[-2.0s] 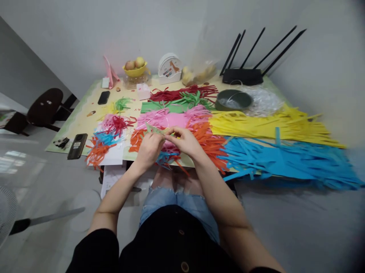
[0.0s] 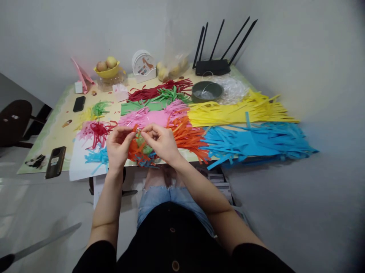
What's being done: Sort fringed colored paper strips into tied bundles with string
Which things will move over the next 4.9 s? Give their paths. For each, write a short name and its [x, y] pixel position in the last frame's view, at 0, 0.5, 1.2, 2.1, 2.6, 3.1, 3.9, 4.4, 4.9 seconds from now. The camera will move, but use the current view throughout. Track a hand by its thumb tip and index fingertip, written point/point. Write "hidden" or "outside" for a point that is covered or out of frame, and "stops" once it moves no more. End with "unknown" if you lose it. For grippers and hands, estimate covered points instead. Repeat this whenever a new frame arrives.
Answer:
orange paper tassel: [133, 148] [133, 148] [136, 155] [140, 158] [142, 143] [150, 149] [155, 152] [159, 156] [145, 146]
white string with needle: [139, 131] [141, 133] [140, 138] [158, 129] [163, 148] [159, 148] [160, 130] [160, 120] [146, 132]
left hand: [136, 133]/[131, 132] [136, 135]/[131, 134] [141, 140]/[141, 141] [145, 140]/[146, 140] [134, 138]/[134, 137] [151, 147]/[153, 147] [149, 138]/[150, 138] [159, 142]/[156, 141] [140, 130]/[136, 129]
right hand: [141, 134]/[142, 137] [142, 136]/[143, 137] [142, 141]/[138, 135] [158, 132]/[157, 131] [167, 150]/[166, 150] [163, 151]/[163, 151] [165, 131]/[166, 134] [157, 114]/[160, 117] [148, 132]/[148, 132]

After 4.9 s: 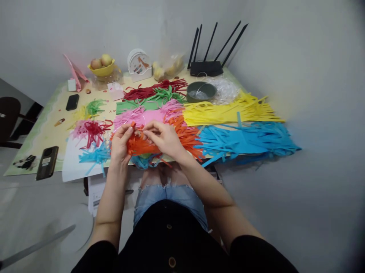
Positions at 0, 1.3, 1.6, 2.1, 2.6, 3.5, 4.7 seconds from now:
orange paper tassel: [140, 144] [142, 147] [142, 146] [141, 144] [141, 150] [148, 152] [150, 150]
blue paper tassel: [96, 155] [96, 155] [96, 155] [96, 155] [96, 155] [96, 155] [136, 145]
white string with needle: [141, 130] [143, 133] [143, 135] [142, 132] [146, 137] [167, 128] [138, 124]
left hand: [135, 129]/[131, 128] [142, 135]/[142, 135] [139, 136]/[143, 136] [137, 134]/[136, 132] [143, 139]/[147, 138] [150, 145]/[153, 145] [135, 145]/[135, 143]
right hand: [144, 131]/[144, 131] [143, 133]/[142, 126] [144, 137]/[141, 131] [146, 136]/[143, 137] [145, 142]/[141, 130] [182, 110]/[184, 111] [136, 128]/[136, 127]

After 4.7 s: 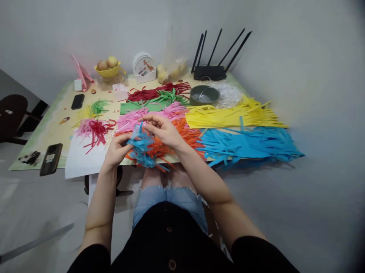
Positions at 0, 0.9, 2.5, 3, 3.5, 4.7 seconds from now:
red paper tassel: [99, 131] [99, 131] [105, 128] [96, 122] [110, 124] [136, 132]
white string with needle: [143, 124] [141, 129] [160, 115] [144, 119] [140, 122] [139, 124]
left hand: [139, 143]/[139, 141] [137, 131]/[133, 126] [111, 129]/[110, 130] [92, 108]/[87, 109] [112, 112]/[108, 107] [135, 127]/[135, 122]
right hand: [141, 126]/[141, 126] [145, 131]/[140, 129] [159, 113]/[162, 115] [143, 121]/[145, 123] [139, 124]/[139, 125] [139, 124]/[141, 121]

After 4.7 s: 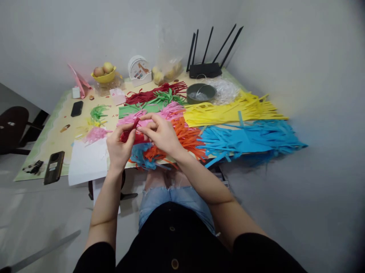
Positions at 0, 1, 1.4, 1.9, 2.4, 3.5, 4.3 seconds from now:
red paper tassel: [135, 136] [142, 133] [142, 133] [142, 133] [142, 133] hidden hidden
pink paper tassel: [96, 134] [96, 134] [100, 133] [125, 126] [160, 150] [140, 129] [139, 137]
white string with needle: [137, 127] [159, 109] [153, 112] [138, 121] [153, 116] [144, 112] [139, 129]
left hand: [134, 130]/[134, 126] [115, 128]/[118, 128] [95, 118]/[96, 120] [120, 117]/[118, 116] [151, 151]/[156, 148] [142, 136]/[137, 138] [138, 131]/[135, 127]
right hand: [137, 128]/[139, 124] [162, 105]/[164, 108] [151, 113]/[154, 115] [138, 123]/[139, 124] [149, 116]/[150, 119] [143, 111]/[145, 114] [138, 131]/[141, 133]

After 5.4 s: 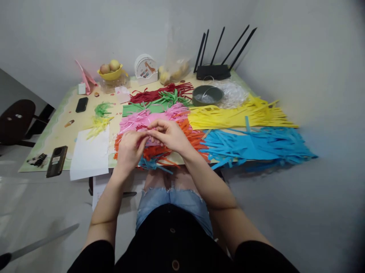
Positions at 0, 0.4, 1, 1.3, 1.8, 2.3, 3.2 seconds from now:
pink paper tassel: [148, 140] [133, 120] stops
yellow paper tassel: [99, 125] [99, 125] [110, 114] [125, 113] [133, 113] [124, 125] [130, 123]
green paper tassel: [102, 110] [102, 110] [102, 110] [102, 110] [102, 110] [102, 110] [118, 108]
white string with needle: [148, 131] [171, 105] [148, 112] [137, 116] [140, 117] [165, 104] [139, 106]
left hand: [149, 138]/[150, 135] [125, 121]/[125, 123] [111, 106]/[109, 106] [133, 117]/[131, 111] [137, 121]/[136, 118] [140, 130]/[140, 131] [114, 101]/[115, 98]
right hand: [144, 132]/[147, 131] [179, 98]/[178, 103] [148, 114]/[148, 115] [137, 118]/[137, 120] [137, 118]/[140, 120] [166, 96]/[170, 103] [141, 110]/[138, 110]

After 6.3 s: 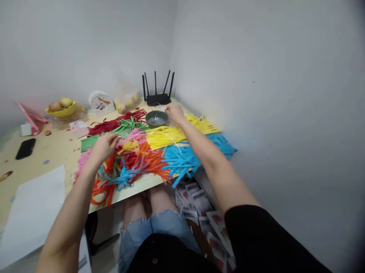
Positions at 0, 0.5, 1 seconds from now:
pink paper tassel: [86, 160] [81, 168] hidden
yellow paper tassel: [127, 146] [130, 150] [109, 154]
green paper tassel: [116, 144] [115, 142] [107, 146]
multicolored paper tassel bundle: [121, 171] [125, 173] [131, 171]
white string with needle: [169, 125] [122, 137] [131, 133]
left hand: [119, 138]/[121, 140] [111, 146]/[113, 143] [97, 187]/[102, 179]
right hand: [165, 108]/[166, 107] [122, 142]/[126, 143] [125, 125]/[125, 130]

